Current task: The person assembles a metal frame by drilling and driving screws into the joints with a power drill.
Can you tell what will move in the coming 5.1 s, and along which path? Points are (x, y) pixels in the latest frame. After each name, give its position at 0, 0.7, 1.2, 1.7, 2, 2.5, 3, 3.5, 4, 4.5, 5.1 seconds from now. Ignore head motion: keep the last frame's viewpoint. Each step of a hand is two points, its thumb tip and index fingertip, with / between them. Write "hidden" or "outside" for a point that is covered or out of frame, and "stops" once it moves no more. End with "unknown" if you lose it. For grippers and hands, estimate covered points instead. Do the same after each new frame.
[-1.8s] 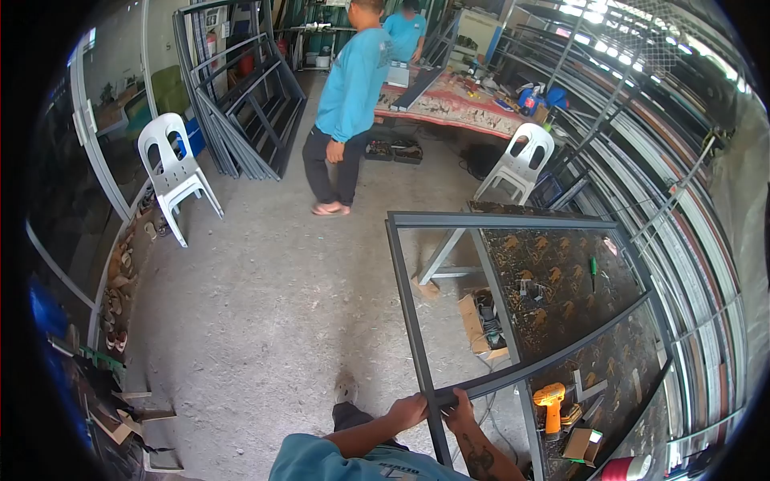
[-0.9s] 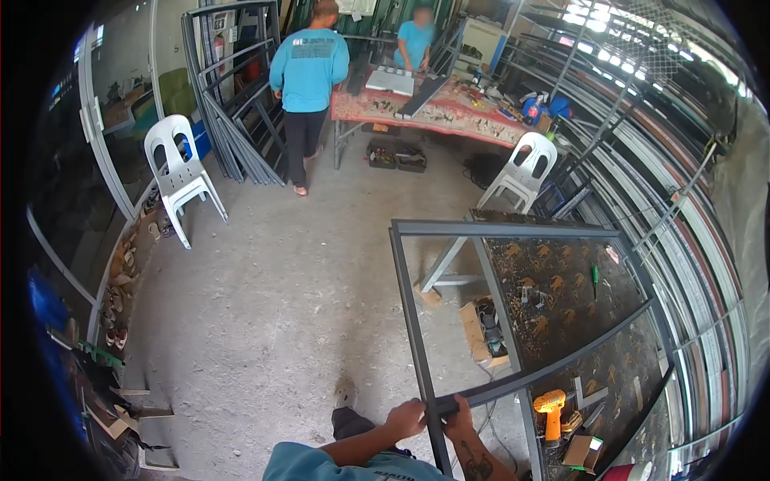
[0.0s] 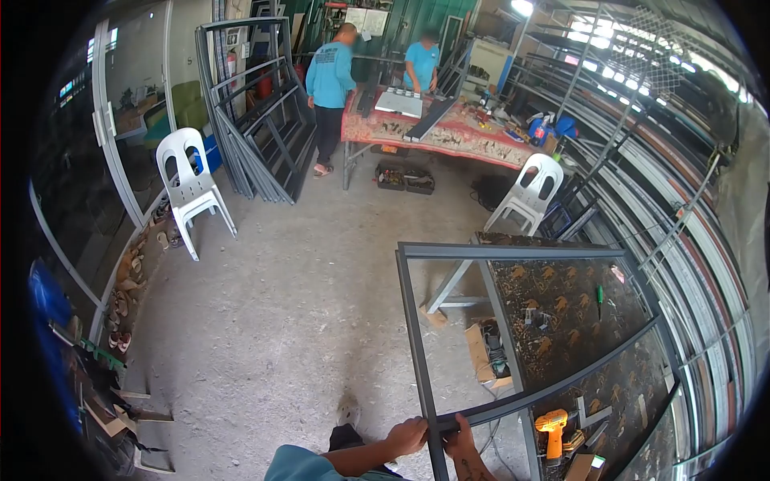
dark gray metal frame: (582, 370) (580, 375) (583, 373) (579, 376) (580, 376) (579, 379) (581, 377) (582, 380) (584, 381) (576, 373) (565, 366)
small metal screw: hidden hidden hidden hidden hidden hidden hidden hidden (428, 430) (417, 413) (374, 339)
left hand: (429, 434)/(425, 427) (433, 436)/(431, 428) (431, 435)/(425, 430) (431, 436)/(426, 430) (432, 434)/(427, 428) (431, 433)/(426, 428) (431, 438)/(429, 432) (429, 438)/(427, 430) (429, 436)/(428, 432) (411, 416)/(418, 416) (370, 337)/(372, 338)
right hand: (457, 416)/(450, 419) (459, 416)/(447, 418) (456, 416)/(454, 419) (457, 416)/(455, 419) (459, 415)/(455, 418) (461, 416)/(457, 417) (462, 419)/(463, 422) (461, 417)/(462, 421) (459, 428)/(472, 431) (427, 444)/(420, 443) (416, 423)/(420, 423)

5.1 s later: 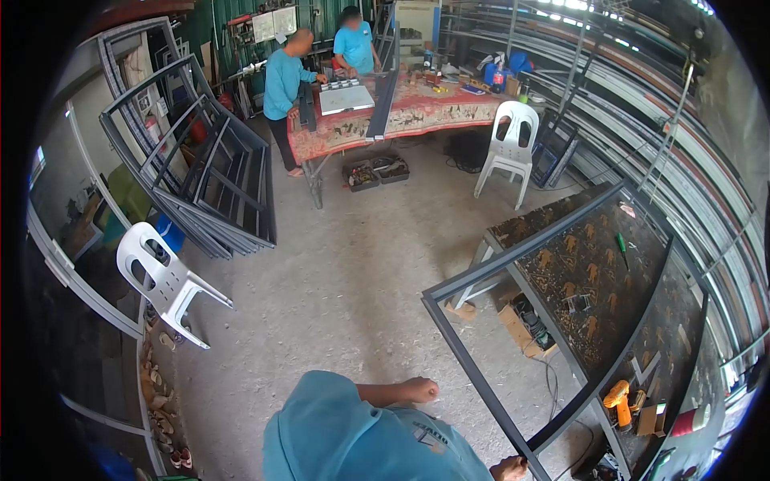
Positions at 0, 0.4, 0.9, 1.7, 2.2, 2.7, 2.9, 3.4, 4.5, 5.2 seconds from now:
dark gray metal frame: (623, 355) (622, 346) (627, 354) (640, 359) (643, 355) (643, 357) (643, 358) (642, 358) (639, 364) (632, 348)
left hand: (433, 399)/(434, 396) (504, 426)/(506, 423) (536, 455)/(526, 442) (529, 458)/(527, 455) (535, 454)/(533, 453) (534, 458)/(533, 456) (532, 457)/(531, 455) (547, 452)/(538, 452) (548, 449)/(540, 450) (548, 449)/(535, 446)
right hand: (507, 455)/(510, 452) (514, 437)/(515, 437) (530, 451)/(526, 454) (525, 461)/(524, 464) (525, 458)/(524, 460) (528, 458)/(527, 460) (526, 458)/(526, 459) (528, 455)/(524, 460) (522, 458)/(528, 458) (518, 459)/(514, 461)

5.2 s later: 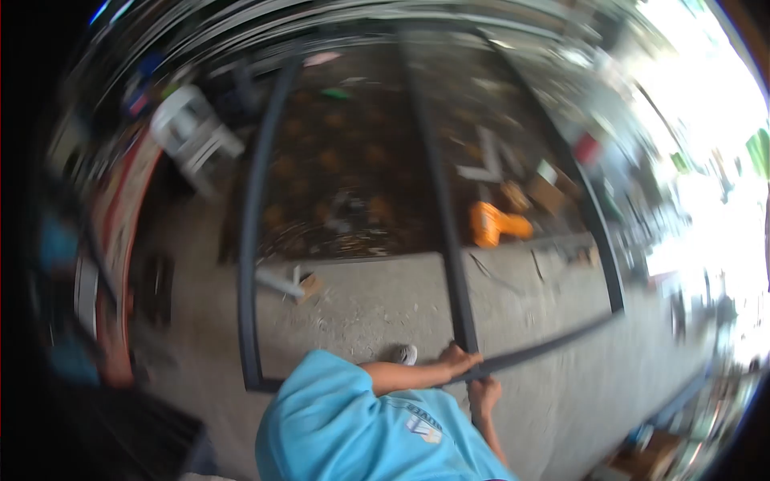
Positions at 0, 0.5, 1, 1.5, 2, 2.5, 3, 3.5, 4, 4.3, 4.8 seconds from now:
dark gray metal frame: (439, 198) (420, 196) (420, 193) (422, 194) (422, 191) (445, 233) (446, 224) (451, 221) (443, 245) (446, 238) (448, 227)
left hand: (481, 358)/(468, 362) (478, 364)/(447, 348) (480, 369)/(445, 346) (470, 383)/(469, 373) (476, 383)/(475, 374) (470, 382)/(454, 375) (467, 385)/(448, 365) (473, 373)/(464, 367) (479, 379)/(462, 372) (479, 375)/(460, 368) (478, 373)/(461, 365)
right hand: (473, 378)/(474, 379) (433, 352)/(433, 352) (440, 352)/(439, 352) (436, 342)/(436, 341) (436, 329)/(435, 327) (495, 370)/(497, 368) (488, 358)/(476, 344) (455, 344)/(458, 337) stops

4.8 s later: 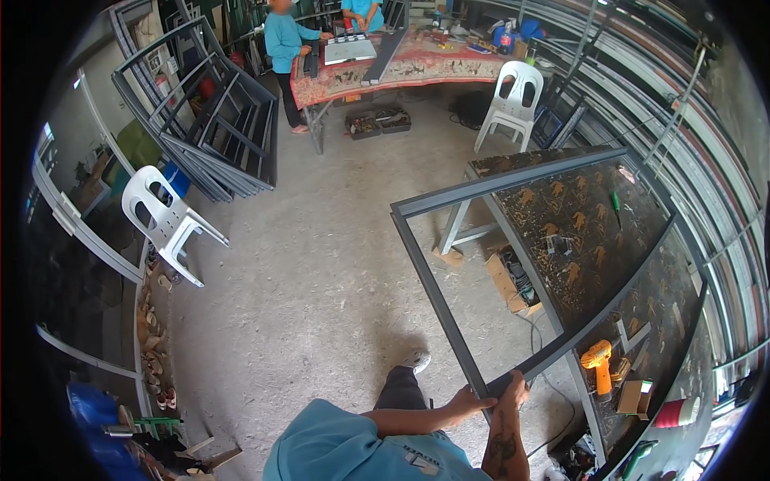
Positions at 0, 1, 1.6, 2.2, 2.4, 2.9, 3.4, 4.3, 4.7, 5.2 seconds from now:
dark gray metal frame: (609, 307) (591, 322) (589, 322) (586, 325) (588, 324) (600, 313) (605, 309) (599, 317) (595, 320) (593, 320)
left hand: (495, 401)/(485, 389) (483, 401)/(481, 390) (481, 402)/(479, 399) (482, 404)/(479, 400) (482, 403)/(477, 400) (479, 403)/(478, 394) (482, 406)/(483, 394) (488, 411)/(485, 409) stops
right hand: (515, 372)/(513, 377) (507, 372)/(504, 375) (509, 370)/(507, 374) (512, 374)/(510, 379) (510, 376)/(514, 383) (508, 371)/(509, 374) (500, 384)/(501, 384) (508, 389)/(510, 385) stops

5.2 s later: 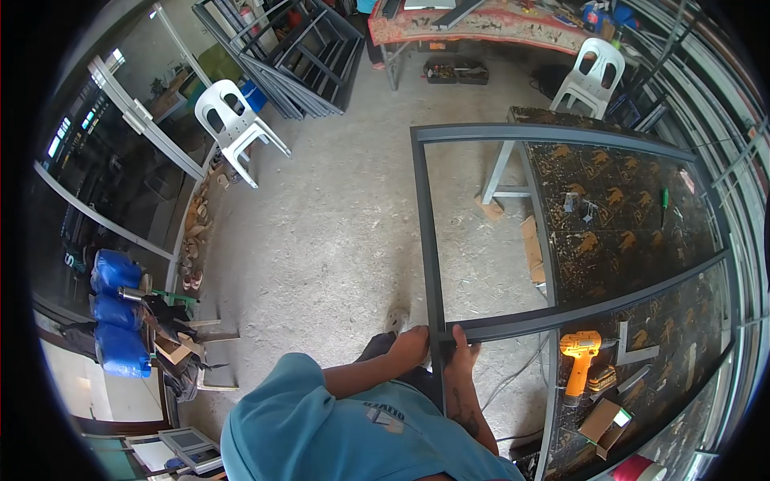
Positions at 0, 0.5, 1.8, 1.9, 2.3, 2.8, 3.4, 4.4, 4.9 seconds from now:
left hand: (428, 338)/(426, 338) (429, 342)/(426, 336) (428, 340)/(428, 330) (429, 340)/(428, 330) (409, 336)/(407, 330) (433, 348)/(434, 332) (466, 350)/(471, 333) (342, 108)/(343, 109) (321, 122)/(320, 125)
right hand: (457, 327)/(467, 327) (455, 328)/(466, 323) (454, 323)/(462, 323) (454, 324)/(461, 324) (458, 323)/(461, 323) (435, 356)/(448, 340) (610, 444)/(614, 440) (465, 80)/(468, 80) (424, 6)/(426, 5)

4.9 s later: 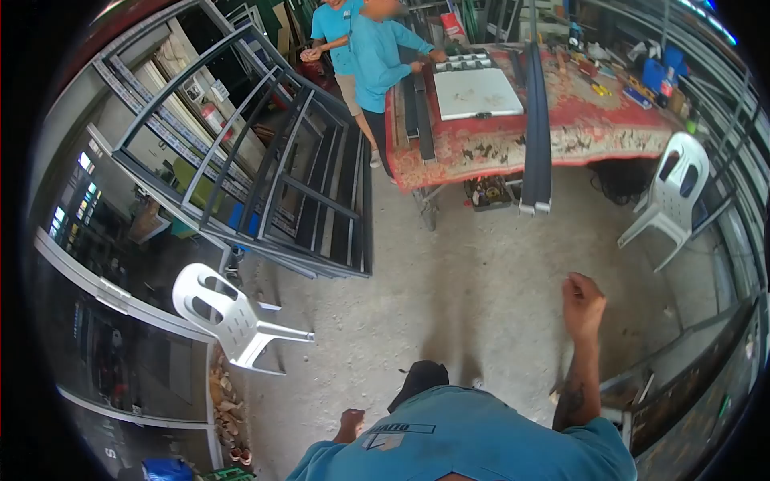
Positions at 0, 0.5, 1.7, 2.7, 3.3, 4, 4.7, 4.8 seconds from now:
small metal screw: hidden hidden hidden (415, 52) (412, 46) (419, 46) (423, 37) (423, 38)
left hand: (371, 416)/(369, 416) (397, 182)/(395, 181) (433, 129)/(434, 127) stops
right hand: (570, 282)/(573, 275) (486, 151)/(488, 147) (507, 72)/(508, 67) (416, 50)/(417, 48) (413, 45)/(415, 48) (419, 45)/(422, 46) (425, 39)/(425, 36) (425, 39)/(426, 37)

